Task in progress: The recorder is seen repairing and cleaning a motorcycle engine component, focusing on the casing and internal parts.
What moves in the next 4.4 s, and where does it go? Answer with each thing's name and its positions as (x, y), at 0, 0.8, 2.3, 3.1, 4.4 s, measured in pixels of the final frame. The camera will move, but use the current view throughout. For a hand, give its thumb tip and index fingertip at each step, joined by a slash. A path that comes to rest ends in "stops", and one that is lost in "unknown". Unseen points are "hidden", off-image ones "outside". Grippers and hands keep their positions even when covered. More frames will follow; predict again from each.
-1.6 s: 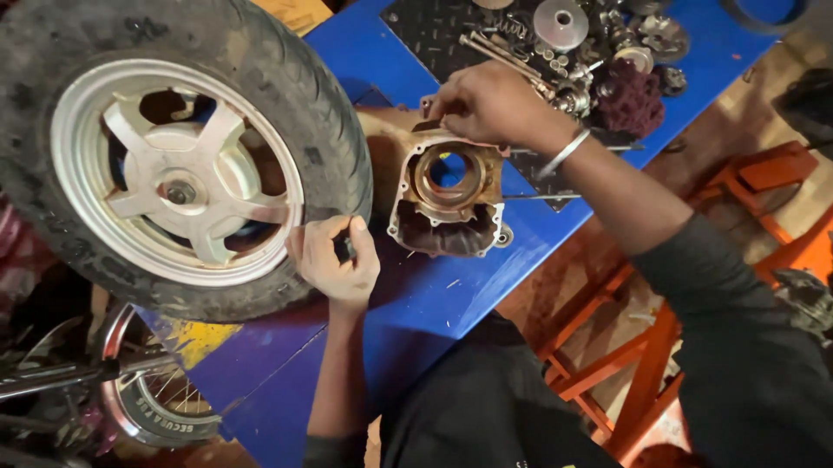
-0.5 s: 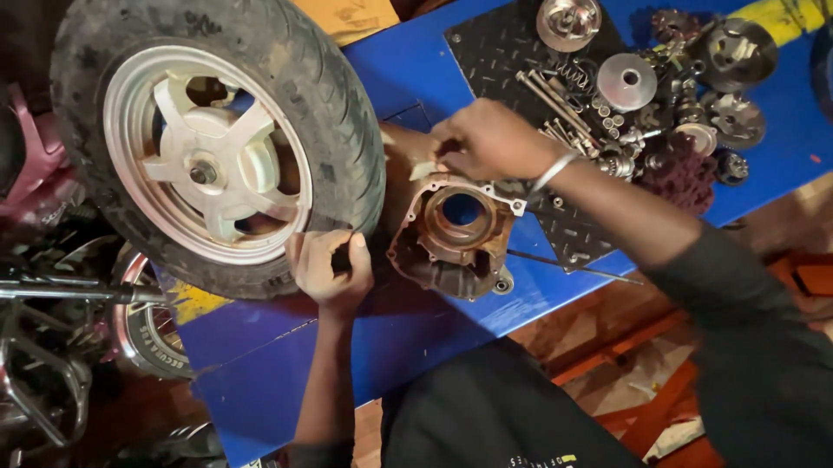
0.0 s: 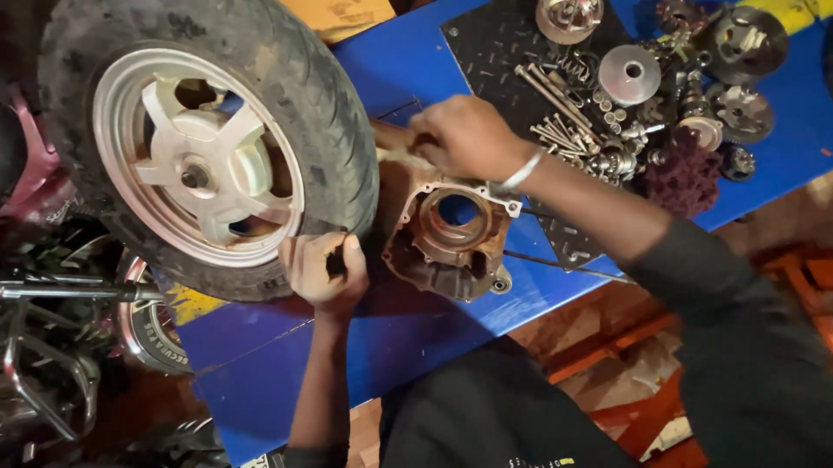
metal engine crankcase with long studs and attached wheel: (450, 230) (450, 230) (450, 230) (450, 230) (493, 251)
small thin scraper blade: (416, 143) (469, 149) (544, 226) (438, 321) hidden
left hand: (351, 235)/(342, 239) (349, 235)/(343, 240) (469, 252)/(463, 227) (378, 303)/(375, 293) (511, 326)/(505, 285)
right hand: (425, 150)/(420, 145) (486, 146)/(473, 143) (542, 234)/(545, 218) (452, 336)/(453, 322) (671, 357)/(659, 348)

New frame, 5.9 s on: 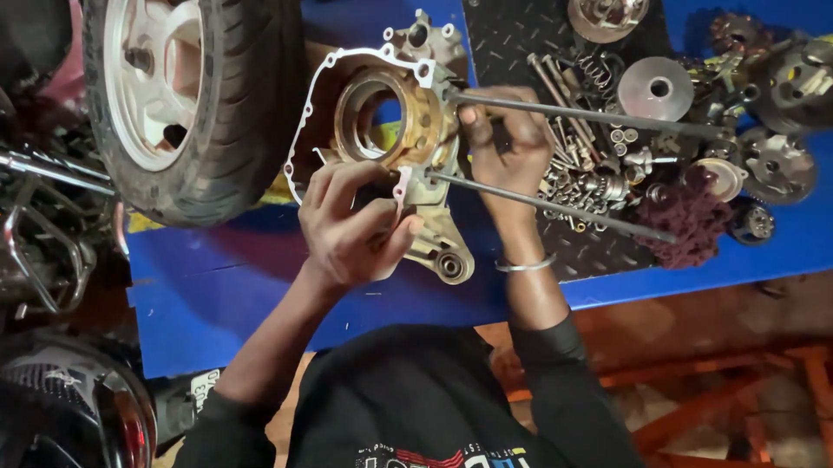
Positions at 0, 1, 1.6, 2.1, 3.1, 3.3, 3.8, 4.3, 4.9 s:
small thin scraper blade: (461, 114) (447, 174) (454, 89) (440, 86) (449, 78) (445, 82) (448, 93) stops
left hand: (420, 214)/(391, 209) (422, 209)/(393, 206) (421, 215)/(398, 209) (418, 221)/(392, 213) (415, 219)/(391, 213) (411, 219)/(385, 216) (412, 229)/(382, 223) stops
right hand: (463, 112)/(474, 102) (453, 176)/(451, 176) (468, 69)/(463, 75) (448, 77)/(448, 76) (453, 78)/(455, 68) (448, 74)/(452, 64) (448, 84)/(453, 83) (450, 91)/(452, 84) (451, 96)/(454, 89)

